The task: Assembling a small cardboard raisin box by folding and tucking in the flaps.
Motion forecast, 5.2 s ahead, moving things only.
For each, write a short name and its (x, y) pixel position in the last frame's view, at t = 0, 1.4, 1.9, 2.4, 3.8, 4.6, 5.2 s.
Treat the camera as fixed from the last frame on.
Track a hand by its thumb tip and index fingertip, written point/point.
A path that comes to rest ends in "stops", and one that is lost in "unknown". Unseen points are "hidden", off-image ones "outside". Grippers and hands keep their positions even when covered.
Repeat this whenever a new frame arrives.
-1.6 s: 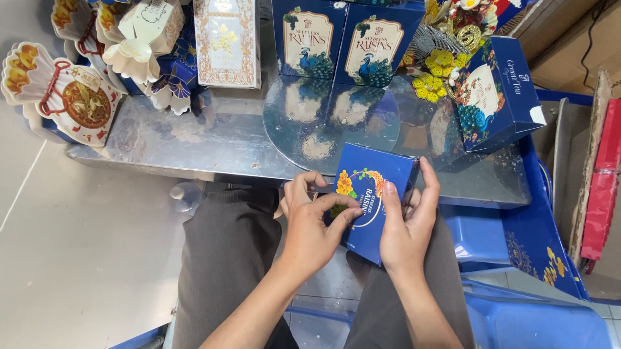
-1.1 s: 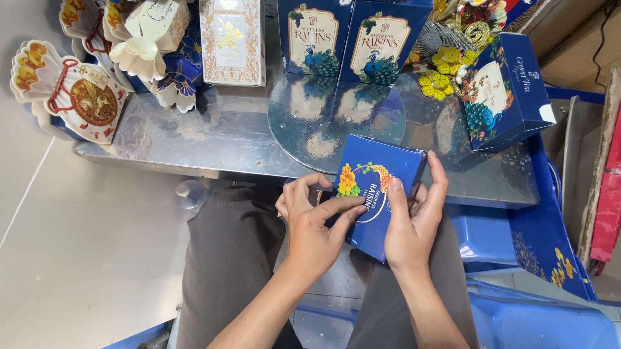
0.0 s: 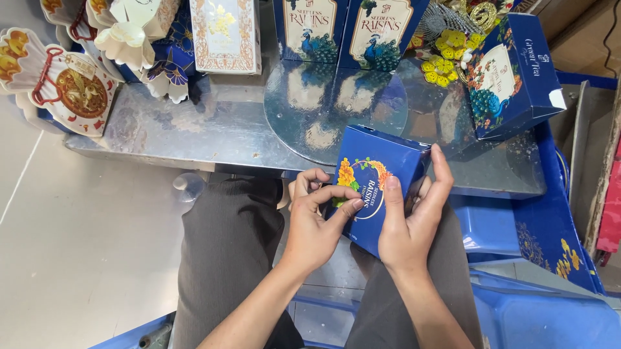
blue raisin box with grape and flower wreath: (378, 189) (383, 186) (380, 192) (381, 190) (397, 178) (356, 193) (355, 195)
left hand: (360, 201)/(359, 196) (354, 202)/(362, 194) (354, 201)/(360, 194) (353, 204)/(360, 199) (301, 160)/(296, 161) (329, 163)/(330, 163) (328, 173)/(331, 168)
right hand: (393, 178)/(433, 147) (400, 169)/(435, 142) (388, 175)/(424, 143) (390, 175)/(426, 143) (436, 175)/(476, 154) (362, 202)/(354, 193) (355, 201)/(348, 196)

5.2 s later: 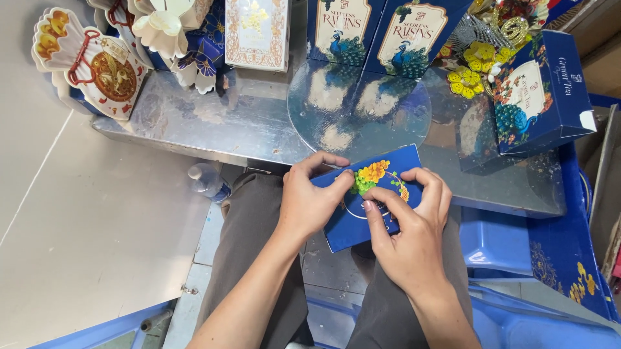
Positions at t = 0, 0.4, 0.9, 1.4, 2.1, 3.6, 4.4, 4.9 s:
blue raisin box with grape and flower wreath: (374, 197) (378, 203) (380, 202) (383, 204) (386, 202) (391, 201) (392, 194) (387, 168)
left hand: (348, 173)/(350, 169) (337, 178)/(352, 172) (337, 176)/(351, 170) (339, 173)/(354, 174) (342, 167)/(353, 173) (343, 167)/(357, 178) (343, 160)/(355, 174) (328, 147)/(345, 153)
right hand: (373, 203)/(366, 197) (380, 206)/(374, 207) (381, 209)/(377, 204) (372, 207)/(383, 216) (371, 208)/(381, 204) (384, 206)/(386, 204) (380, 216)/(380, 221) (370, 250)/(382, 262)

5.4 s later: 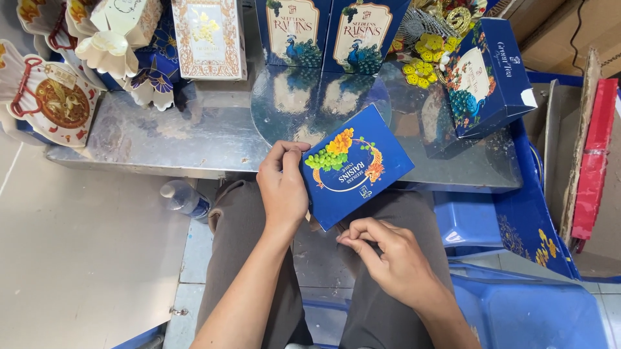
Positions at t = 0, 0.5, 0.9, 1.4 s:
blue raisin box with grape and flower wreath: (352, 166) (352, 168) (355, 173) (364, 189)
left hand: (293, 150)/(310, 153) (293, 149)/(311, 153) (297, 151)/(314, 156) (318, 159)/(331, 164)
right hand: (347, 242)/(350, 243) (351, 235)/(344, 240) (340, 249)/(351, 250) (364, 199)/(360, 194)

